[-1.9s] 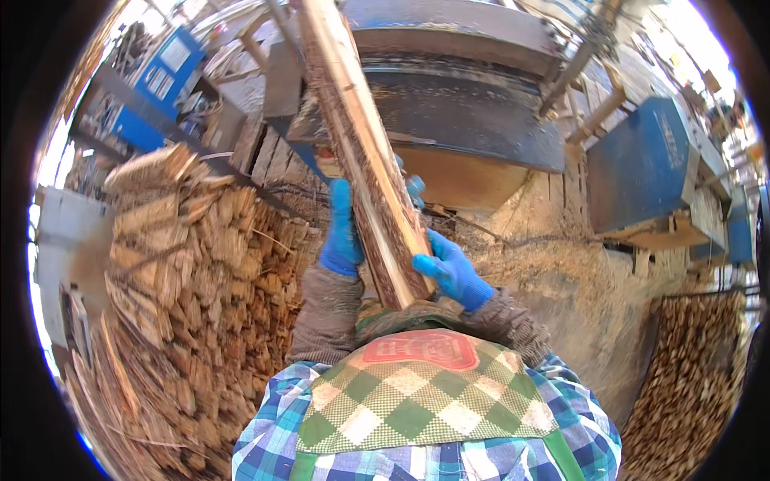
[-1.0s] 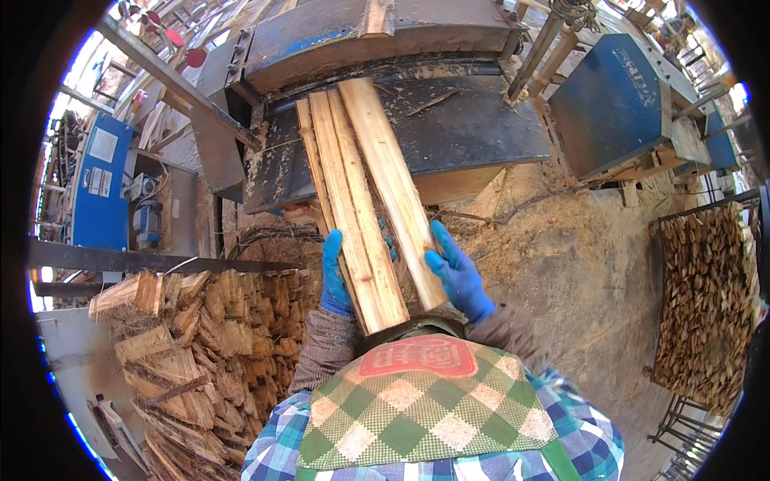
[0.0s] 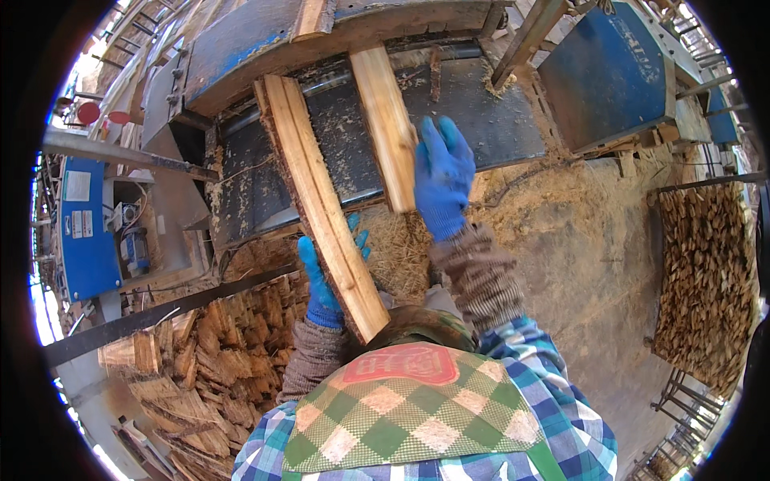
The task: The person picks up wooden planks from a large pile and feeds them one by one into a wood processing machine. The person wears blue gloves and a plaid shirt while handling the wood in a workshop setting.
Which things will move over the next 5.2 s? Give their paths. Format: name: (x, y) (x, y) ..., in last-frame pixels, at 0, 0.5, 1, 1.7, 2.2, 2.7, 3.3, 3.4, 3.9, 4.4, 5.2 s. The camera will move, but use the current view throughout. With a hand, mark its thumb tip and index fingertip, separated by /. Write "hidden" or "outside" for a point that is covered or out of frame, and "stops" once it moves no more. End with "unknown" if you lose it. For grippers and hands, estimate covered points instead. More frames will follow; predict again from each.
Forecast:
wooden plank: (387, 120) (364, 58) hidden hidden hidden hidden hidden hidden hidden hidden hidden
wooden plank: (321, 202) (320, 205) (366, 209) (390, 146) (372, 78) hidden hidden hidden hidden hidden hidden
bark-edged wooden plank: (303, 207) (300, 217) (315, 224) (312, 212) (313, 209) (370, 193) (426, 162) (423, 153) (403, 90) hidden hidden
small wood scrap: (434, 75) (468, 123) hidden hidden hidden hidden hidden hidden hidden hidden hidden
left hand: (298, 243)/(333, 216) (289, 248)/(329, 224) (313, 253)/(319, 232) (313, 236)/(296, 224) (315, 239)/(302, 230) (375, 233)/(362, 213) (458, 295)/(430, 241) (454, 281)/(431, 231) (414, 164)/(391, 124) (413, 160)/(390, 132) (287, 385)/(283, 348)
right hand: (420, 146)/(429, 123) (482, 164)/(483, 157) (409, 276)/(418, 245) (432, 186)/(438, 165) (420, 119)/(432, 103) (418, 277)/(425, 246) (464, 237)/(470, 212) (463, 226)/(471, 201) (438, 122)/(447, 92) (423, 117)/(434, 91) (160, 341)/(131, 356)

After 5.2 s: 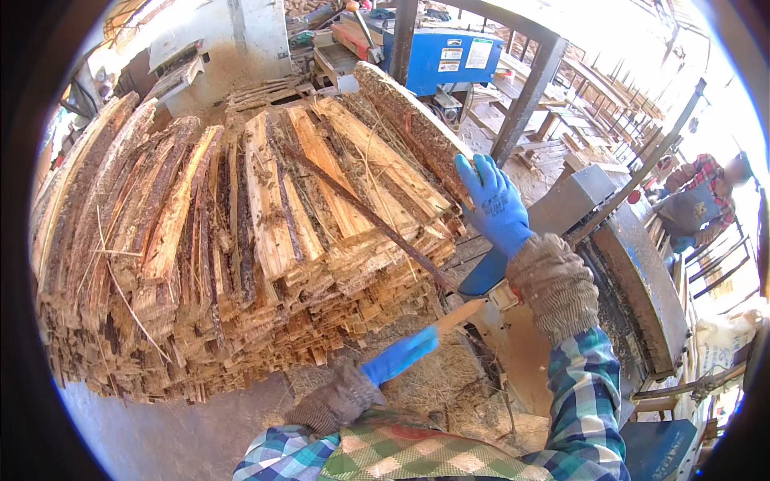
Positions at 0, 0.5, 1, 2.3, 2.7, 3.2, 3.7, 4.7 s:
wooden plank: (419, 124) (508, 268) (568, 373) (616, 363) (639, 342) hidden hidden hidden
wooden plank: (415, 129) (499, 270) (556, 367) (574, 353) (571, 356) (575, 375) (592, 353) hidden
wooden plank: (411, 133) (489, 271) (551, 364) (572, 346) (566, 347) (556, 342) (554, 329) (570, 361)
bark-edged wooden plank: (407, 138) (480, 272) (545, 359) (571, 340) (564, 340) (551, 333) (550, 322) (567, 340)
left hand: (432, 345)/(437, 327) (492, 320)/(521, 298) (552, 369)/(551, 374) (569, 355)/(558, 365) (560, 345)/(557, 359) (546, 328)/(553, 349) (543, 321)/(548, 340) (567, 348)/(562, 348)
right hand: (471, 202)/(461, 158) (482, 435)/(498, 412) (512, 424)/(532, 411) (617, 387)/(624, 386) (618, 382)/(624, 380) (550, 405)/(565, 401) (584, 374)/(598, 374) (536, 405)/(554, 400)

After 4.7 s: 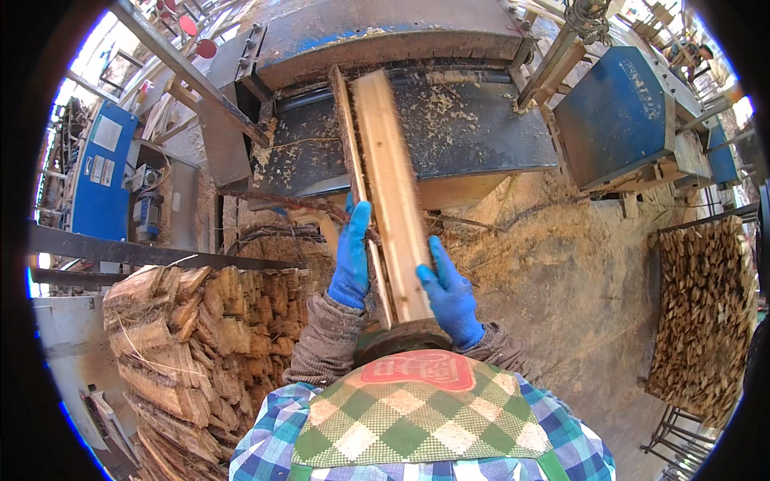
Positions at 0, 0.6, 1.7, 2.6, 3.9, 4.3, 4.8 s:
wooden plank: (393, 195) (416, 167) hidden hidden hidden hidden hidden
bark-edged wooden plank: (359, 192) (341, 191) (387, 193) (461, 121) hidden hidden hidden
long bark strip: (295, 206) (297, 213) (326, 211) hidden hidden hidden hidden
wooden plank: hidden hidden hidden hidden (176, 436) (234, 393) (415, 213)
wooden plank: hidden hidden hidden hidden (184, 443) (234, 399) (384, 238)
bark-edged wooden plank: hidden hidden hidden hidden (190, 449) (234, 408) (372, 243)
left hand: (361, 206)/(374, 194) (331, 218)/(321, 202) (370, 220)/(369, 203) (376, 290)/(374, 300) (263, 464)/(257, 414) (265, 403)/(264, 343) (370, 262)/(394, 251)
right hand: (419, 271)/(435, 235) (443, 223)/(453, 206) (416, 265)/(431, 234) (495, 140)/(498, 126) (239, 415)/(224, 439) (394, 409)/(360, 377) (439, 285)/(434, 275)

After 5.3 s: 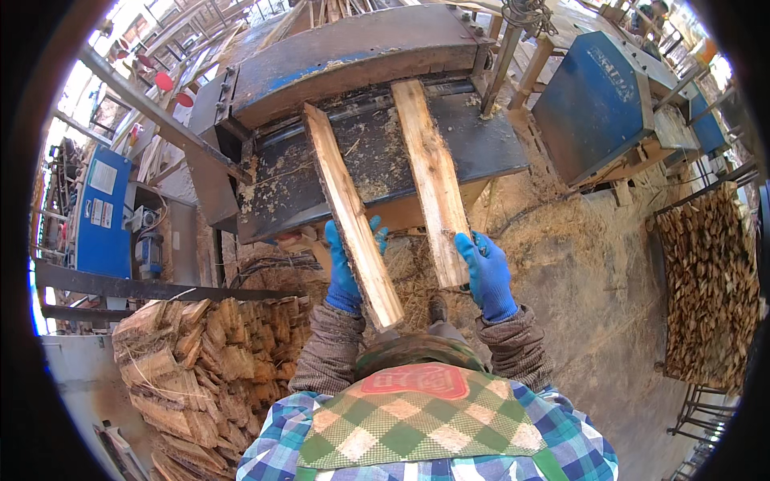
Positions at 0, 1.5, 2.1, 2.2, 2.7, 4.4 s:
wooden plank: (353, 216) (400, 208) (406, 170) (400, 157) (386, 104) hidden
bark-edged wooden plank: (342, 221) (365, 221) (337, 218) (336, 216) (340, 213) (425, 108)
left hand: (326, 231)/(359, 213) (377, 226)/(351, 214) (340, 236)/(316, 219) (340, 237)/(316, 220) (343, 230)/(320, 217) (313, 187)/(304, 166)
right hand: (461, 236)/(456, 236) (427, 277)/(439, 245) (439, 217)/(447, 196) (434, 191)/(440, 172) (428, 132)/(436, 125) (434, 138)/(442, 127)

